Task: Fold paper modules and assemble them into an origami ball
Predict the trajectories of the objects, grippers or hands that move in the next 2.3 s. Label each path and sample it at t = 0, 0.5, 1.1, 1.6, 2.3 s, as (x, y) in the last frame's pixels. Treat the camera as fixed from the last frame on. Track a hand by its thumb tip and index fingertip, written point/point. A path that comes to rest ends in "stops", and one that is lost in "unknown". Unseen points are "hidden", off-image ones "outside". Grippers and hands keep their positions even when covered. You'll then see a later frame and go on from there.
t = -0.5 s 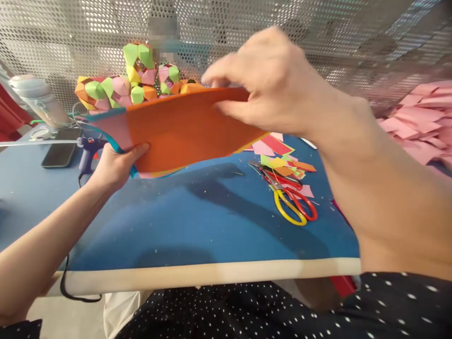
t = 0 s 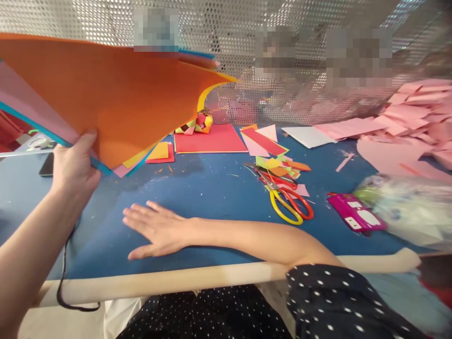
stack of colored paper sheets: (109, 99) (109, 126) (129, 152) (136, 152) (131, 170)
left hand: (103, 129)/(95, 122) (103, 144)/(93, 134) (119, 147)/(111, 139) (118, 148)/(112, 139) (121, 170)/(113, 157)
right hand: (138, 242)/(127, 215) (199, 198)/(198, 177) (218, 196)/(216, 178) (209, 170)/(211, 162) (217, 133)/(218, 128)

